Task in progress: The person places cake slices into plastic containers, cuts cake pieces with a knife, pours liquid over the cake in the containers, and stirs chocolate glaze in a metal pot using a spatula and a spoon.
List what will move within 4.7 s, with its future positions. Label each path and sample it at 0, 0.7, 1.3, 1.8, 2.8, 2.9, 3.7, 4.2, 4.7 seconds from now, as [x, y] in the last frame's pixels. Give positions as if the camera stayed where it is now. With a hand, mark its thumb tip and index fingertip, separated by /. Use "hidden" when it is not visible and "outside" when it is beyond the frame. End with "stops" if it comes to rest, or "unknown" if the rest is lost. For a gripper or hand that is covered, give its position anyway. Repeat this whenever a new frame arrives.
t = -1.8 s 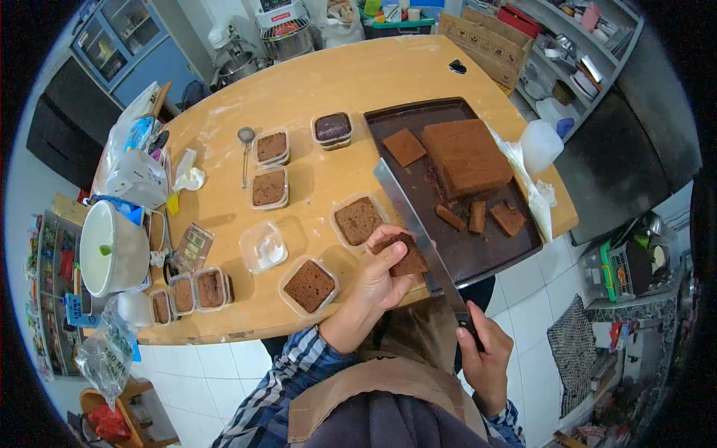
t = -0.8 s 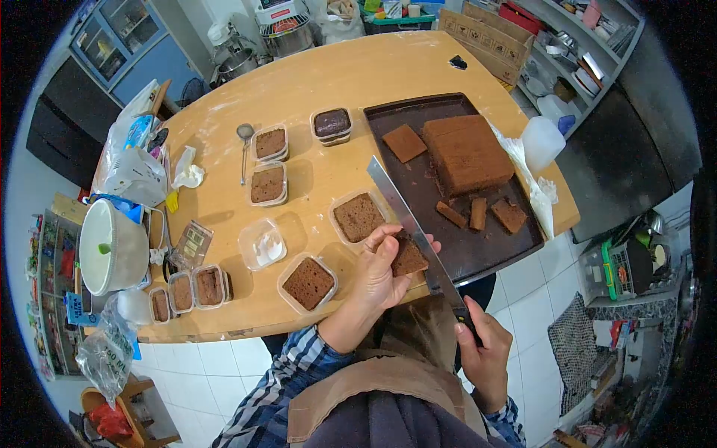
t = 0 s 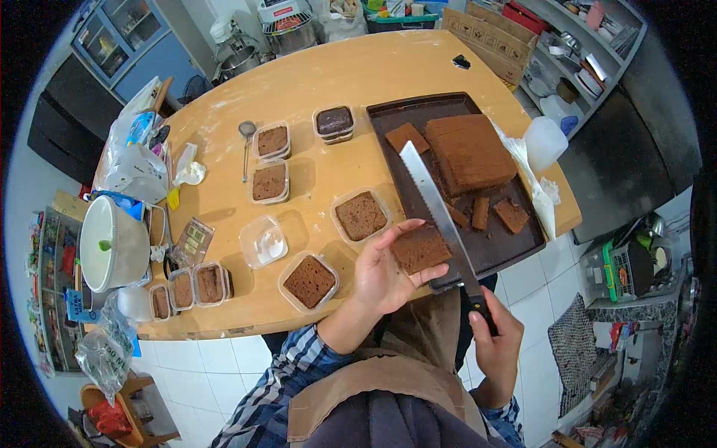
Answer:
long serrated knife with black handle: [450, 235] [507, 224] [487, 190] [417, 242] [402, 262] [403, 263] [398, 266] [392, 265] [386, 258]
chocolate cake slice: [420, 250] [448, 275] [429, 253] [380, 242] [371, 240] [371, 241] [376, 248] stops
left hand: [381, 224]/[421, 221] [451, 299]/[443, 258] [401, 225]/[437, 234] [343, 209]/[373, 223] [332, 209]/[364, 220] [332, 209]/[362, 220] [348, 216]/[367, 227] [347, 220]/[367, 228] [349, 223]/[367, 232]
right hand: [475, 315]/[482, 291] [451, 287]/[461, 270] [438, 277]/[448, 257] [447, 326]/[457, 301] [441, 329]/[449, 304] [441, 330]/[449, 305] [440, 330]/[448, 306] [440, 332]/[449, 308] [430, 326]/[442, 298]

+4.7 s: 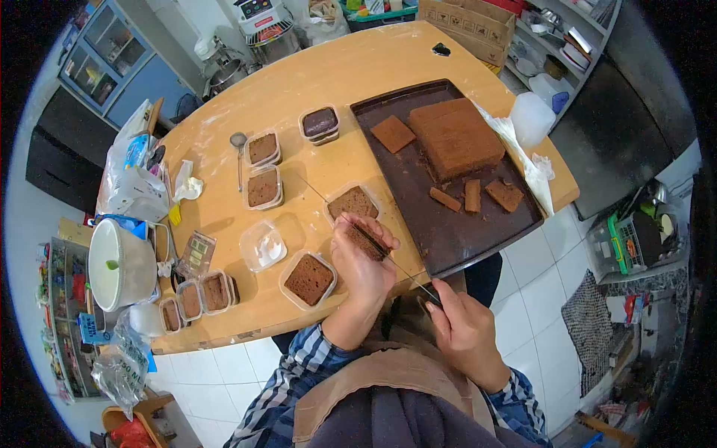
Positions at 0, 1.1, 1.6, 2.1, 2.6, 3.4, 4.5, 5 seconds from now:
long serrated knife with black handle: [379, 248] [375, 245] [369, 245] [378, 252] [378, 237] [378, 229] [449, 179] [432, 191]
chocolate cake slice: [364, 242] [362, 245] [363, 248] [368, 249] [377, 243] [386, 243] [405, 212] [325, 303]
chocolate cake slice: hidden [371, 235] [372, 239] [377, 240] [390, 232] [402, 229] [446, 222] [446, 222]
left hand: [338, 217]/[357, 224] [328, 219]/[359, 224] [326, 220]/[361, 225] [327, 220]/[364, 225] [341, 216]/[378, 221] [352, 212]/[389, 216] [402, 227]/[388, 203] [320, 312]/[317, 286]
right hand: [430, 312]/[438, 282] [426, 305]/[431, 276] [422, 301]/[428, 273] [430, 304]/[433, 280] [426, 297]/[431, 273] [425, 288]/[429, 267] [480, 235]/[488, 214] [471, 234]/[480, 210]

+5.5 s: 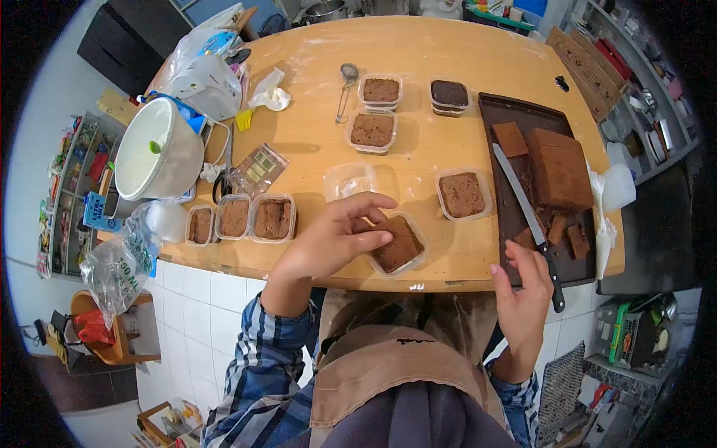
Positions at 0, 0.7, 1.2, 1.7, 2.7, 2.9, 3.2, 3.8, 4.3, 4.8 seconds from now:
chocolate cake slice: [394, 242] [396, 244] [395, 245] [389, 247] [384, 247] [383, 249] [385, 248] [388, 251] [415, 279] [415, 296]
square plastic container of layered cake: [397, 246] [397, 246] [397, 246] [394, 247] [391, 248] [391, 249] [391, 250] [394, 252] [420, 279] [421, 289]
left hand: [386, 241]/[394, 207] [389, 247]/[394, 221] [376, 237]/[379, 215] [364, 252]/[369, 227] [365, 254]/[366, 236] [366, 251]/[365, 235] [366, 246]/[366, 233] [389, 285]/[356, 216] [351, 250]/[418, 235] [376, 254]/[428, 253]
right hand: [497, 269]/[511, 246] [495, 273]/[508, 253] [468, 263]/[482, 240] [418, 262]/[417, 240] [401, 237]/[399, 219] [396, 233]/[396, 219] [395, 231]/[397, 217] [413, 231]/[413, 216] [436, 251]/[436, 236] [416, 297]/[413, 279]

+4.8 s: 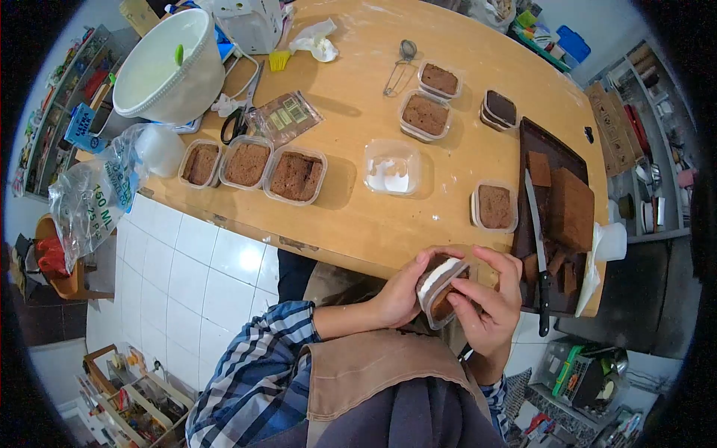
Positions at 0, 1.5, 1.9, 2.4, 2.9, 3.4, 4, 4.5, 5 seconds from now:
chocolate cake slice: [447, 297] [434, 282] [436, 281] [436, 279] [425, 270] [434, 282] [405, 273] [343, 255] [389, 245]
square plastic container of layered cake: [444, 290] [435, 284] [435, 282] [433, 280] [426, 271] [431, 284] [404, 274] [343, 256] [391, 246]
clear plastic container for milk: [392, 167] [392, 167] [392, 167] [392, 167] [392, 167] [392, 167] [392, 167] [397, 169] [437, 192]
left hand: [416, 245]/[460, 256] [412, 232]/[459, 258] [410, 232]/[457, 257] [412, 229]/[454, 253] [399, 220]/[445, 242] [408, 226]/[454, 256] [375, 222]/[427, 245] [312, 216]/[355, 223] [368, 203]/[415, 211]
right hand: [450, 299]/[456, 281] [429, 313]/[445, 268] [416, 325]/[435, 266] [421, 323]/[441, 262] [449, 335]/[444, 277] [428, 337]/[431, 267] [455, 229]/[464, 207] [418, 176]/[417, 181] [470, 204]/[476, 188]

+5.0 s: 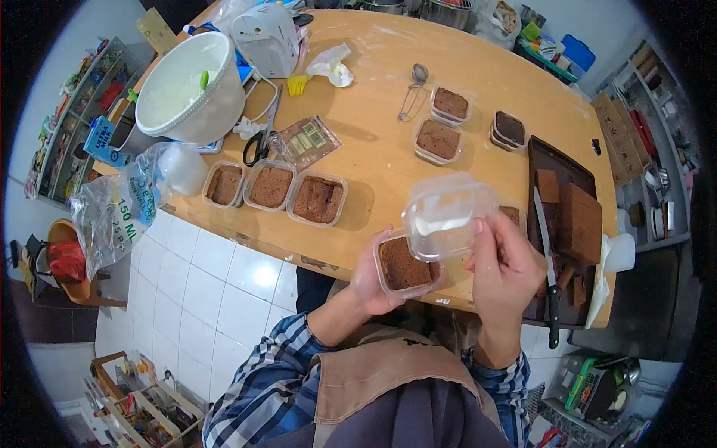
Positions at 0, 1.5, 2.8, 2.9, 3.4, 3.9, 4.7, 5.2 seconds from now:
chocolate cake slice: [406, 264] [426, 282] [358, 264] [357, 264] [392, 273] [396, 250] [389, 227] [389, 227]
square plastic container of layered cake: [407, 265] [425, 284] [358, 265] [357, 265] [392, 274] [396, 251] [389, 227] [389, 227]
clear plastic container for milk: [449, 216] [436, 230] [444, 215] stops
left hand: [386, 225]/[429, 232] [402, 237]/[450, 254] [302, 236]/[364, 233] [304, 241]/[361, 235] [359, 245]/[402, 246] [345, 270]/[345, 248] [129, 220]/[132, 202] [66, 152]/[63, 148]
right hand: [479, 226]/[485, 211] [472, 249]/[487, 223] [461, 228]/[469, 213] [457, 224]/[467, 208] [425, 274]/[422, 267] [426, 250]/[419, 253] [434, 276]/[431, 268] [428, 276]/[427, 271]

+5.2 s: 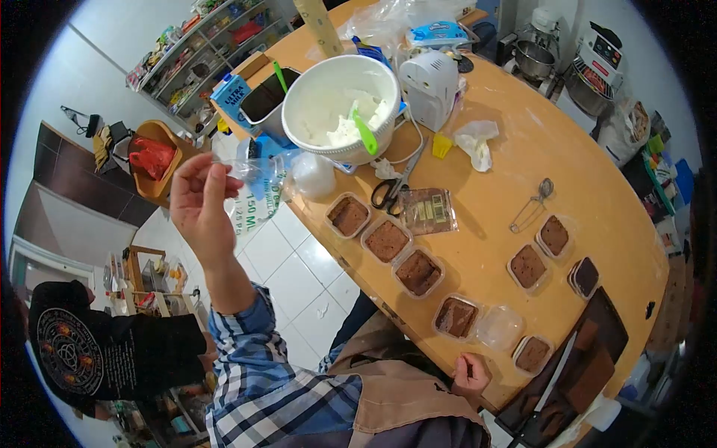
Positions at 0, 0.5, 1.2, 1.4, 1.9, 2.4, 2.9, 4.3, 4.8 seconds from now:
blue milk carton: [234, 99] [234, 99] [233, 97] [229, 98] [147, 86] [359, 321] [404, 390] [428, 416] [441, 387]
blue screw cap: hidden [224, 74] [225, 76] [220, 79] [132, 52] [404, 293] [459, 390] [498, 446] hidden
left hand: [215, 167]/[209, 155] [216, 106]/[198, 102] [237, 97]/[222, 97] [233, 97]/[217, 102] [137, 87]/[124, 83] [347, 363]/[333, 281] [383, 408]/[402, 359] [405, 435]/[425, 394] [429, 413]/[428, 370]
right hand: [461, 360]/[463, 355] [463, 354]/[461, 360] [444, 351]/[445, 360] [452, 362]/[450, 369] [455, 365]/[458, 370] [433, 369]/[484, 320] [428, 396]/[459, 388] [494, 437]/[490, 420] [440, 405]/[457, 373]

